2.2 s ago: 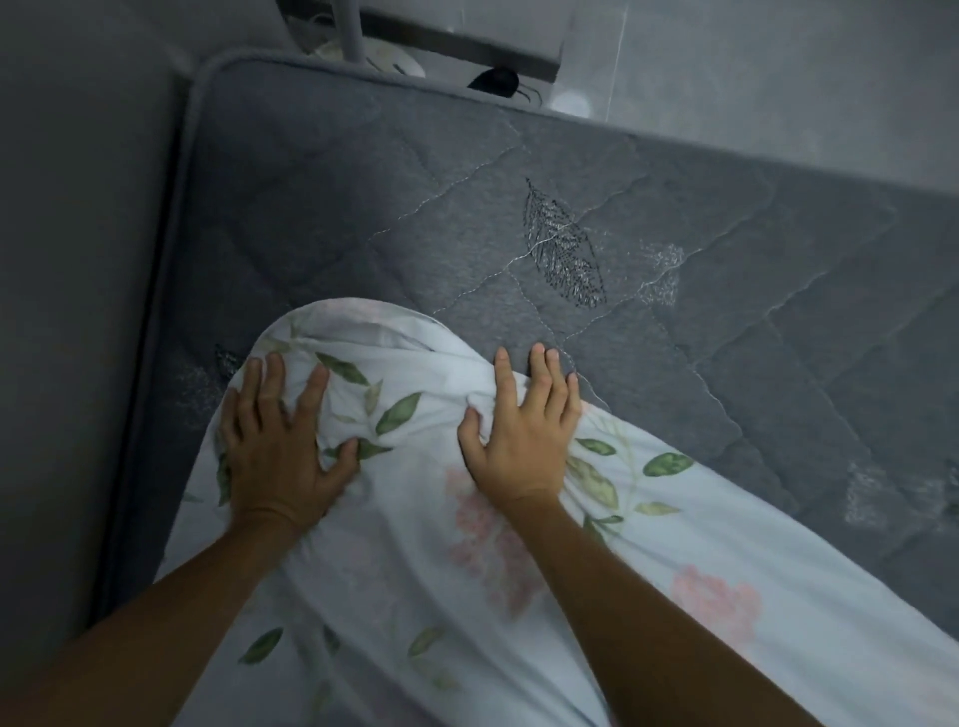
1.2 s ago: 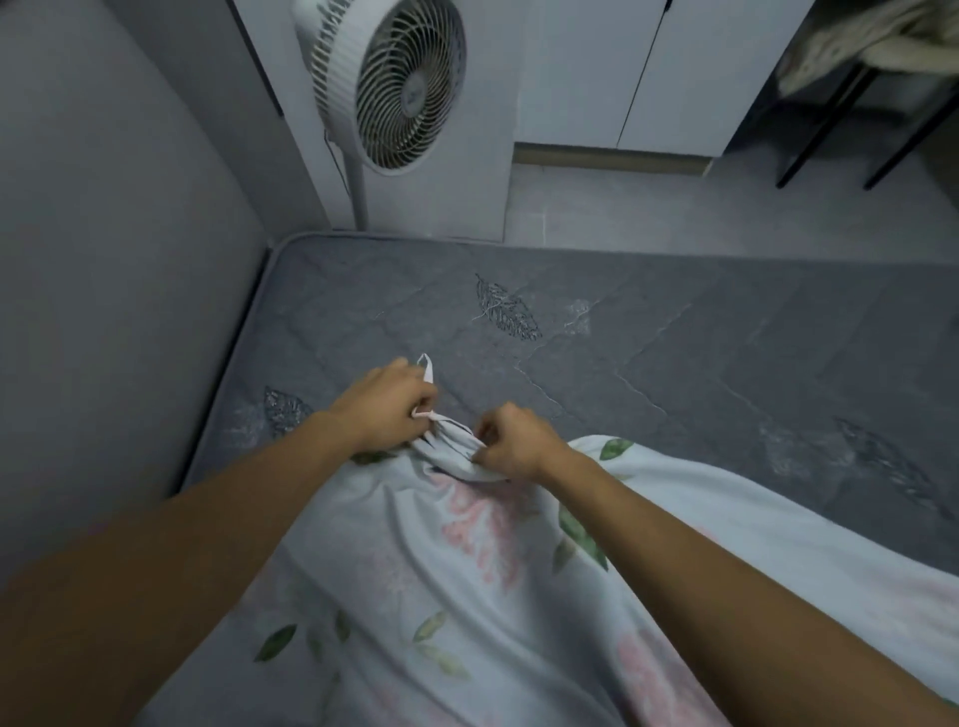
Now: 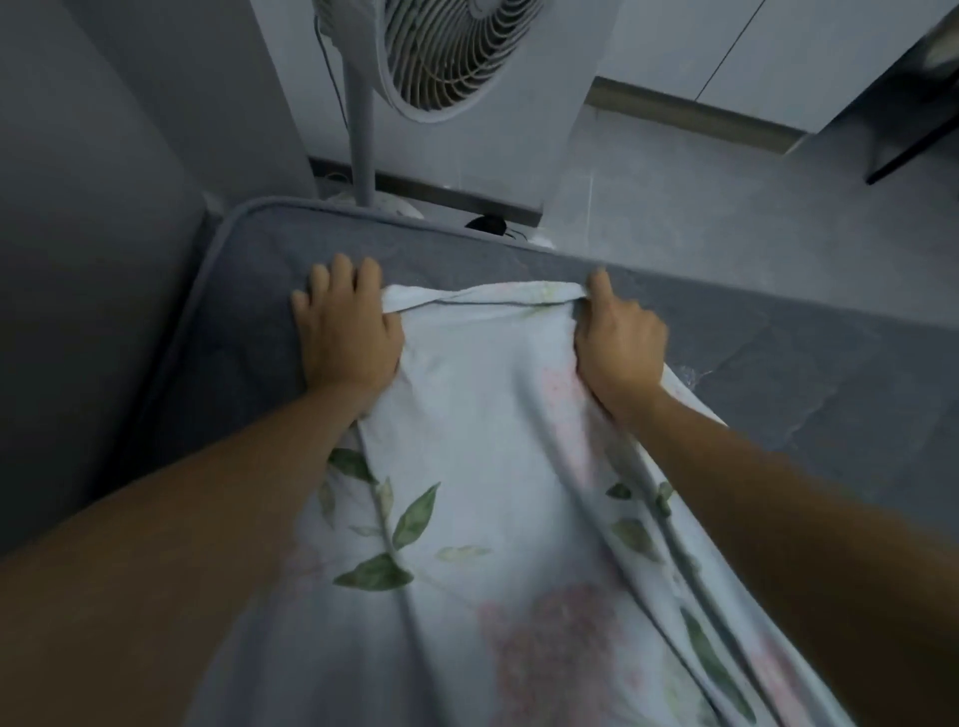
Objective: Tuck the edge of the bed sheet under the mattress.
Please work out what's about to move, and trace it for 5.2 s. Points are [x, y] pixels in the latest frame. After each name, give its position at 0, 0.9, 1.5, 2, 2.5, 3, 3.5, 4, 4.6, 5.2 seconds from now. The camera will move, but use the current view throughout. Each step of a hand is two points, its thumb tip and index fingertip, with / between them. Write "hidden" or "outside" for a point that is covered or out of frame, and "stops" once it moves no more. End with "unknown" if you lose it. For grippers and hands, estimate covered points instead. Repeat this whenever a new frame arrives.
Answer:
floral bed sheet: [494, 540] [558, 403] [550, 377] [541, 381] [535, 376] [544, 380] [545, 400] [561, 418] [591, 415] [629, 405]
left hand: [380, 312]/[372, 296] [411, 256]/[397, 257] [411, 262]/[396, 261] [411, 261]/[397, 261] [411, 263]/[396, 260] [411, 264]/[396, 261] [412, 262]/[395, 255] [442, 264]/[429, 204] [570, 300]/[552, 253] [569, 298]/[550, 249]
right hand: [598, 308]/[602, 292] [544, 142]/[561, 160] [512, 162]/[529, 158] [528, 230]/[534, 243] [475, 187]/[495, 213] [532, 207]/[533, 225] [562, 214]/[575, 199] [618, 272]/[628, 284] [635, 276]/[632, 272] [685, 318]/[668, 314]

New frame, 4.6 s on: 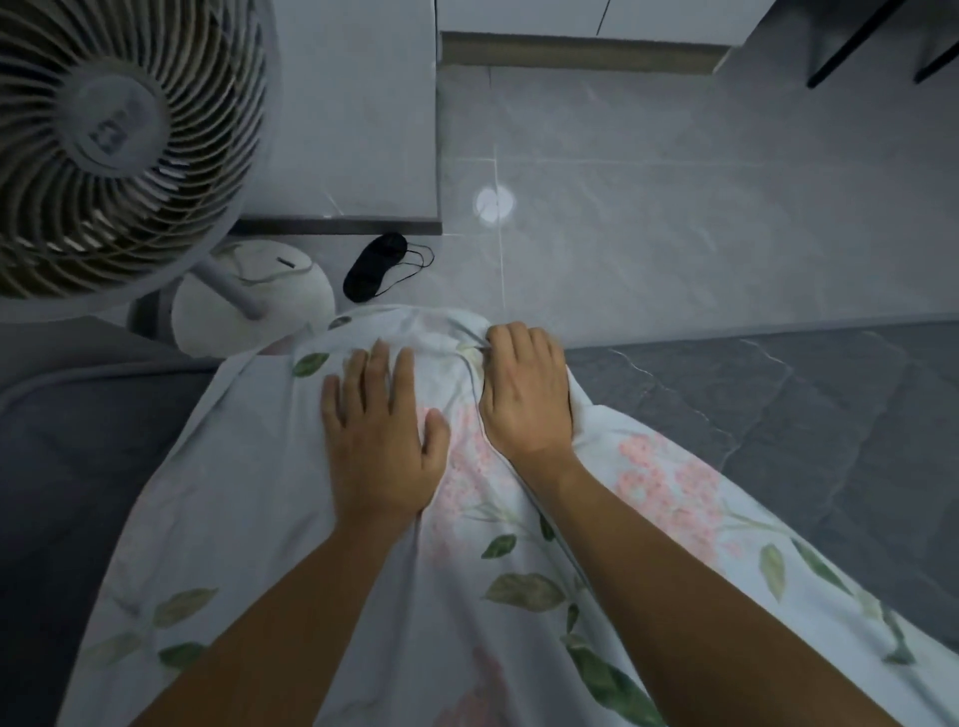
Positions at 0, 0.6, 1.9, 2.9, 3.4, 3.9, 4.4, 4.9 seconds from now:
floral bed sheet: [465, 555] [497, 546] [506, 510] [525, 499] [533, 512] [551, 500] [545, 469] [564, 496]
right hand: [500, 360]/[495, 357] [544, 434]/[534, 415] [539, 307]/[545, 312] [625, 219]/[633, 239] [576, 403]/[619, 348] [675, 257]/[689, 263] [600, 210]/[622, 181] [677, 298]/[685, 301]

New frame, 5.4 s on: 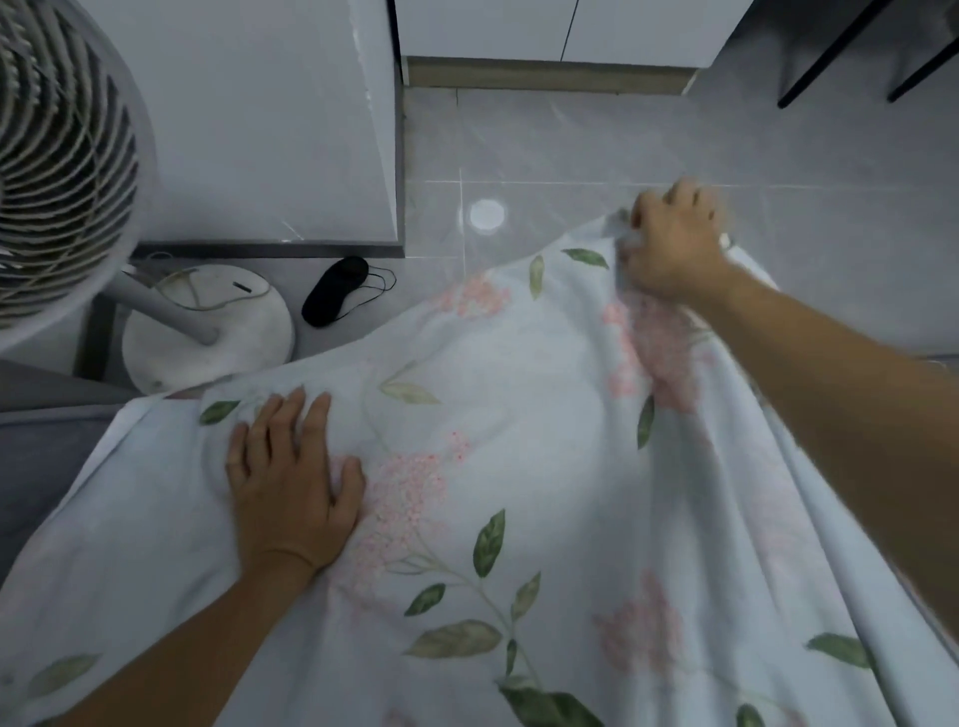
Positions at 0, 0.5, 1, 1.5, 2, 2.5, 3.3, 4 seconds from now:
floral bed sheet: [494, 525] [450, 589] [414, 676] outside outside outside [241, 663] [218, 632]
left hand: [345, 459]/[311, 398] [347, 458]/[312, 399] [346, 504]/[301, 433] outside outside outside [15, 672]/outside [13, 672]/outside
right hand: [628, 249]/[645, 228] [462, 450]/[462, 415] [400, 542]/[417, 467] [359, 715]/outside outside/[270, 674] outside/[162, 608] [97, 420]/[61, 388] outside

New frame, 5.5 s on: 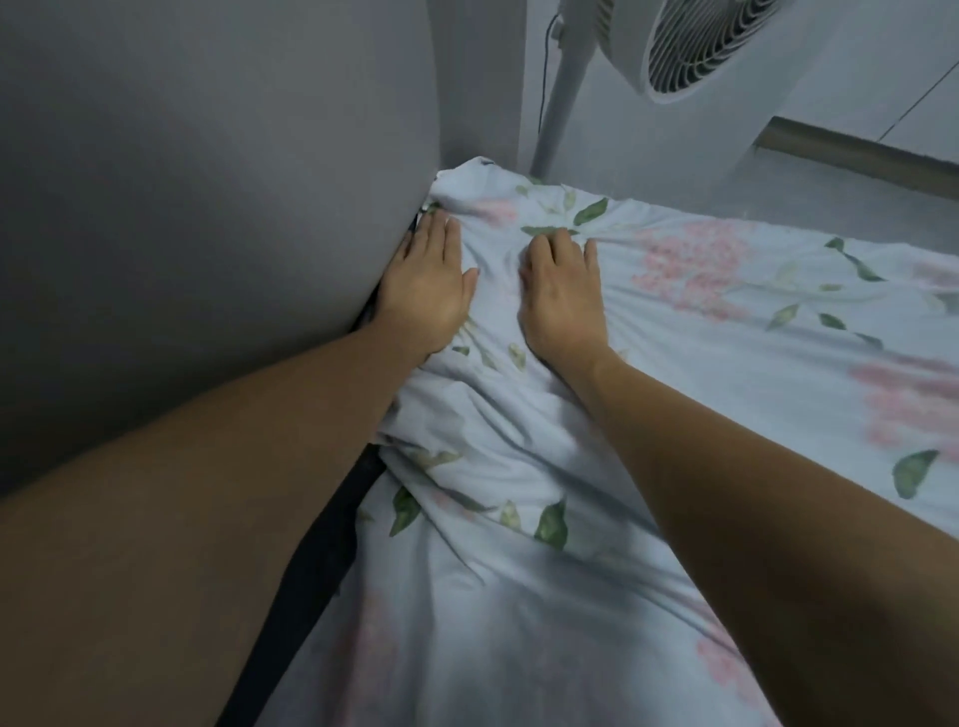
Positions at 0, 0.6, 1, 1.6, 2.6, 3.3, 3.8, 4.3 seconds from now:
floral bed sheet: [614, 465] [666, 520] [685, 500] [673, 543] outside outside outside outside
left hand: [470, 268]/[442, 219] [426, 500]/[421, 419] [397, 583]/[377, 495] [401, 585]/[382, 491] [339, 682]/[364, 602] outside/[340, 690] outside/[171, 707] outside
right hand: [545, 281]/[536, 277] [544, 504]/[550, 429] [544, 504]/[555, 423] [543, 502]/[552, 427] outside/[539, 650] outside/[459, 624] [324, 697]/[311, 599] [334, 723]/[338, 621]

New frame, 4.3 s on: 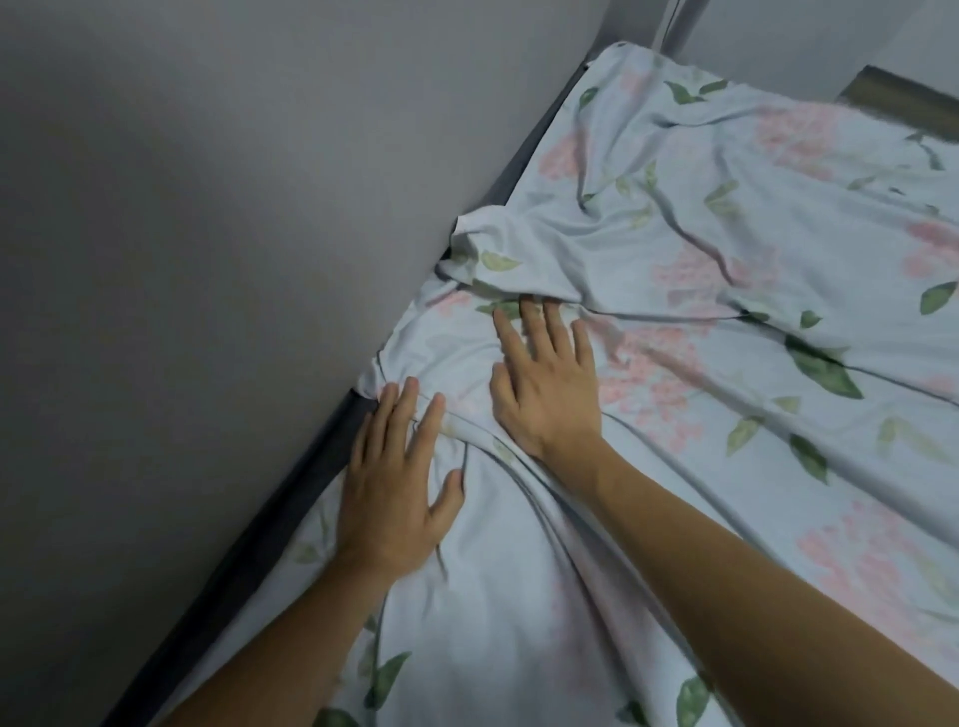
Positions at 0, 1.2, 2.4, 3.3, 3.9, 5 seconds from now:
floral bed sheet: [644, 420] [603, 637] outside outside outside outside
left hand: [453, 469]/[436, 397] [416, 528]/[408, 466] outside/[152, 699] outside outside outside
right hand: [506, 363]/[510, 311] [495, 640]/[502, 559] outside/[327, 701] outside outside outside

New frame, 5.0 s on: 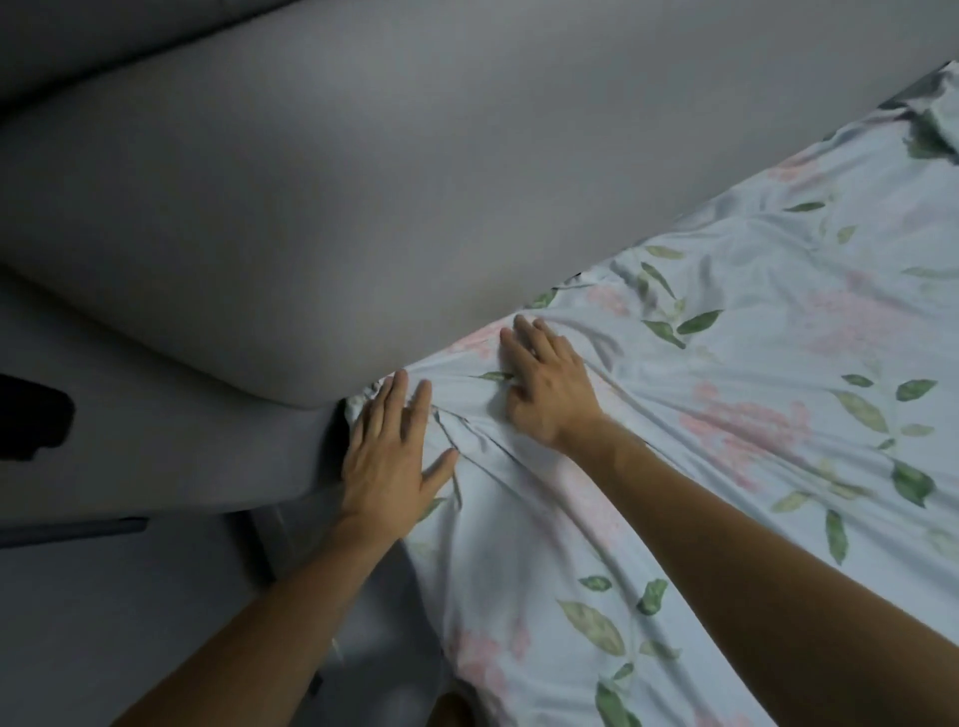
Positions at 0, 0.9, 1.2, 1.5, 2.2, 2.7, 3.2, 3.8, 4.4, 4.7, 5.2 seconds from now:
floral bed sheet: [704, 435] [649, 453] [643, 451] [652, 447] [678, 438] [785, 526] [843, 724] outside outside outside outside
left hand: [449, 447]/[421, 385] [322, 503]/[310, 476] [378, 436]/[353, 418] [323, 446]/[320, 459] [321, 439]/[322, 454] outside/[524, 670] outside outside outside outside outside
right hand: [513, 390]/[508, 335] [456, 459]/[461, 465] [485, 418]/[506, 379] [495, 382]/[507, 390] [496, 395]/[501, 397] [617, 717]/[635, 684] outside outside outside outside outside

